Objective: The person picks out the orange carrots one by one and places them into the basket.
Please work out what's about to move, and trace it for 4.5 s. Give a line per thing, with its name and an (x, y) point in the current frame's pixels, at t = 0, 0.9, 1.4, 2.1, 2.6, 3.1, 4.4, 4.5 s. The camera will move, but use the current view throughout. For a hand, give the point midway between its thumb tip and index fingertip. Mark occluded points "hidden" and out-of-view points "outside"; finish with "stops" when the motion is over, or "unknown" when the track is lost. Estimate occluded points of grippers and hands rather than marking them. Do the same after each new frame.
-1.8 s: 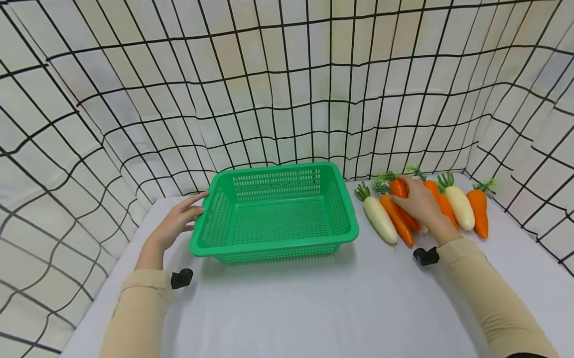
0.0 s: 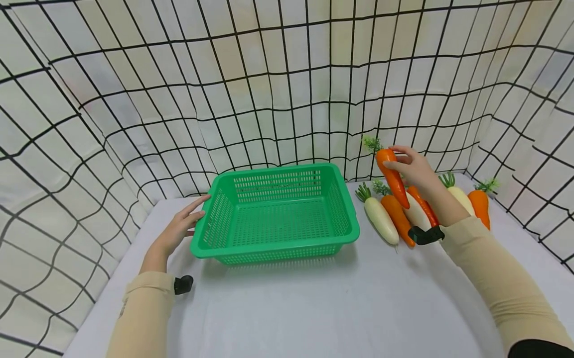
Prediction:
glossy orange carrot: (393, 176) (345, 170) (314, 170) (291, 185) (284, 204) (286, 213) (292, 219) (292, 219)
right hand: (374, 154) (327, 149) (298, 152) (276, 166) (265, 186) (267, 198) (274, 190) (275, 187)

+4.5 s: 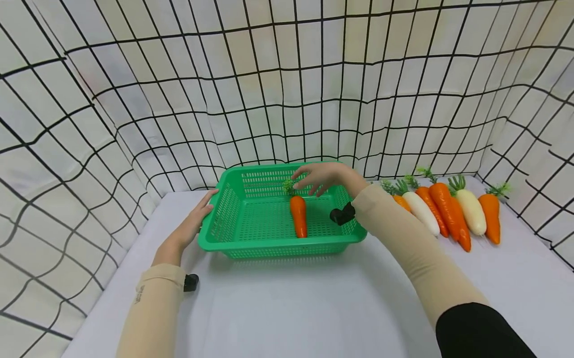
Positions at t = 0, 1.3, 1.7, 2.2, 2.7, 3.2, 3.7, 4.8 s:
light orange carrot: (404, 206) (404, 206) (404, 206) (404, 206) (408, 220) (404, 216) (403, 213) (409, 196)
right hand: (283, 184) (376, 188) (385, 199) (386, 202) (384, 201) (381, 198) (377, 194) (387, 176)

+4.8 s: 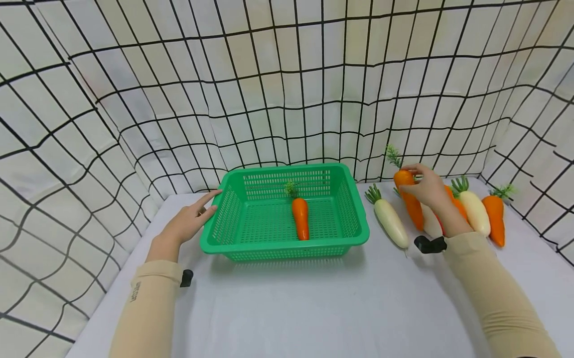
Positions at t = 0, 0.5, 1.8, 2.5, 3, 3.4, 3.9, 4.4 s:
light orange carrot: (410, 198) (402, 179) (330, 175) (315, 188) (315, 204) (316, 210) (315, 217) (315, 217)
right hand: (388, 177) (382, 156) (312, 153) (299, 168) (296, 185) (300, 193) (301, 203) (304, 200)

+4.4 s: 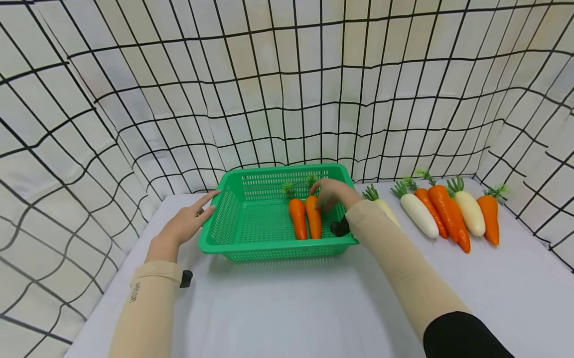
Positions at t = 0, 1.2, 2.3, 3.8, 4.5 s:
glossy orange carrot: (443, 211) (443, 211) (443, 211) (443, 196) (406, 174)
right hand: (302, 200) (359, 162) (425, 186) (423, 172) (390, 148)

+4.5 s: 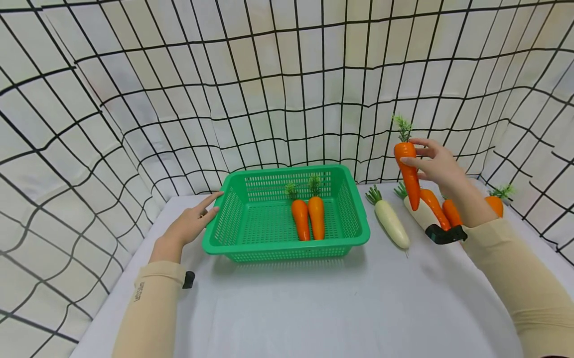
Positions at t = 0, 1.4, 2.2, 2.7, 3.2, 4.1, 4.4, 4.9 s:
glossy orange carrot: (409, 174) (316, 178) (291, 195) (286, 203) (285, 207) (284, 219) stops
right hand: (392, 148) (299, 157) (275, 176) (268, 184) (267, 189) (273, 204) (273, 204) (276, 189)

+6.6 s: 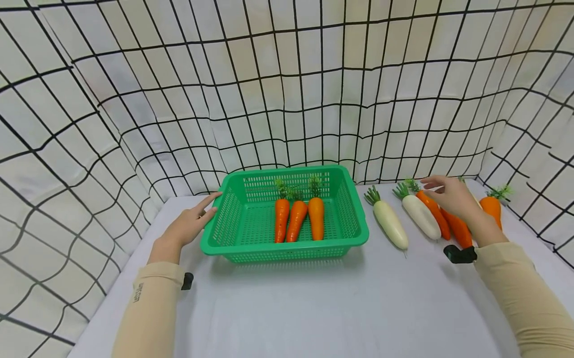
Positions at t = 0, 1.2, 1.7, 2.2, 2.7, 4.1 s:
glossy orange carrot: (435, 213) (435, 212) (432, 209) (435, 206) (439, 199) (374, 177)
right hand: (409, 187) (414, 194) (410, 193) (412, 190) (416, 178) (355, 156)

